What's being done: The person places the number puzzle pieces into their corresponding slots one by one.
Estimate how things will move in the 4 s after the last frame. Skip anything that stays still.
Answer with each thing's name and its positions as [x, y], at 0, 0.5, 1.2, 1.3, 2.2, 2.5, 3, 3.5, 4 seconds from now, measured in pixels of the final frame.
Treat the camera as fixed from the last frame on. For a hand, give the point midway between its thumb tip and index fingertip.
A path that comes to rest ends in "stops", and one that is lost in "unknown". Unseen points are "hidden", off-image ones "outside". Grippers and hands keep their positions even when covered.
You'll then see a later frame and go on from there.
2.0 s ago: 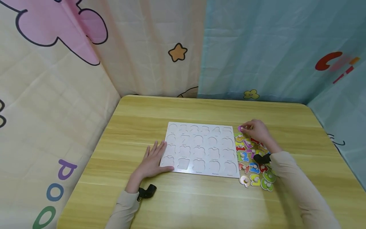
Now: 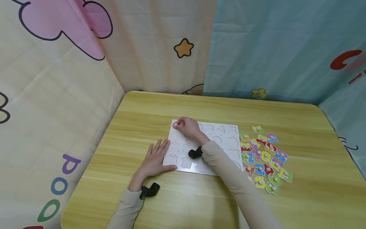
orange number 1 puzzle piece: [249, 169] [249, 169] [249, 169] [249, 169] [247, 168] [246, 161] [204, 134] [187, 126] [186, 126]
right hand: [175, 125] [201, 132] [269, 156] [272, 160] [247, 171] [245, 165] [203, 135] [185, 127] [184, 127]

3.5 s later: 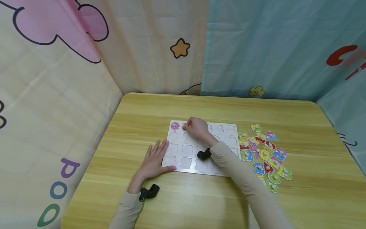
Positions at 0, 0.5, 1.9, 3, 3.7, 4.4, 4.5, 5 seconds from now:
blue number 2 puzzle piece: [259, 168] [259, 168] hidden [258, 166] [224, 141] [196, 126] stops
right hand: [184, 127] [183, 127] [214, 138] [257, 170] [223, 142] [195, 127] stops

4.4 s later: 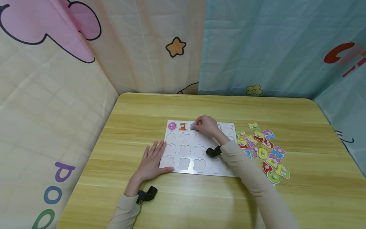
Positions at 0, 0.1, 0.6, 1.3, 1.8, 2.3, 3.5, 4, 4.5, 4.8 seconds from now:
green number 3 puzzle piece: [271, 186] [271, 186] [271, 186] [271, 186] [271, 186] [271, 186] [269, 181] [271, 184] [260, 170] [222, 140]
right hand: [193, 127] [193, 127] [193, 127] [198, 130] [246, 136] [267, 161] [270, 185] [272, 185] [257, 167] [222, 140]

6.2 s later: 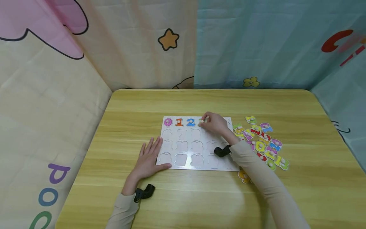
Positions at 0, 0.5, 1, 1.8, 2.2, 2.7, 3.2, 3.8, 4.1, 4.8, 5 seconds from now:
red number 4 puzzle piece: [261, 156] [261, 156] [261, 156] [258, 156] [234, 136] [215, 124] stops
right hand: [201, 123] [237, 123] [264, 148] [257, 158] [235, 136] [215, 124] [212, 124] [212, 123] [214, 120] [251, 127] [258, 141]

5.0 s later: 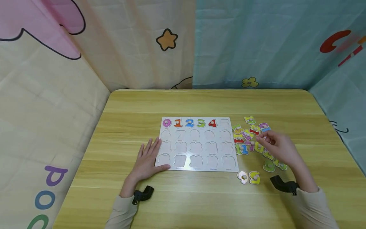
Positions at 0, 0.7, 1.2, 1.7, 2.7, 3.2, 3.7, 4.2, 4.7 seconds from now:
yellow number 5 puzzle piece: [254, 177] [254, 178] [258, 176] [230, 128] [223, 123] stops
right hand: [257, 141] [254, 181] [257, 176] [230, 130] [224, 124] [223, 124] [235, 122] [265, 130] [276, 144]

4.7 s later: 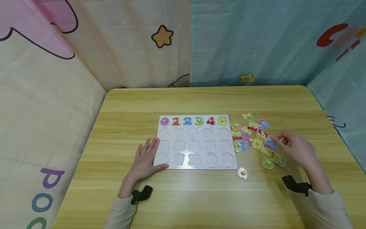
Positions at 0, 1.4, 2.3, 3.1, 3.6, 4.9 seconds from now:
green number 6 puzzle piece: [268, 163] [264, 163] [178, 137] [162, 134] stops
right hand: [275, 141] [264, 165] [177, 138] [160, 134] [161, 134] [205, 127]

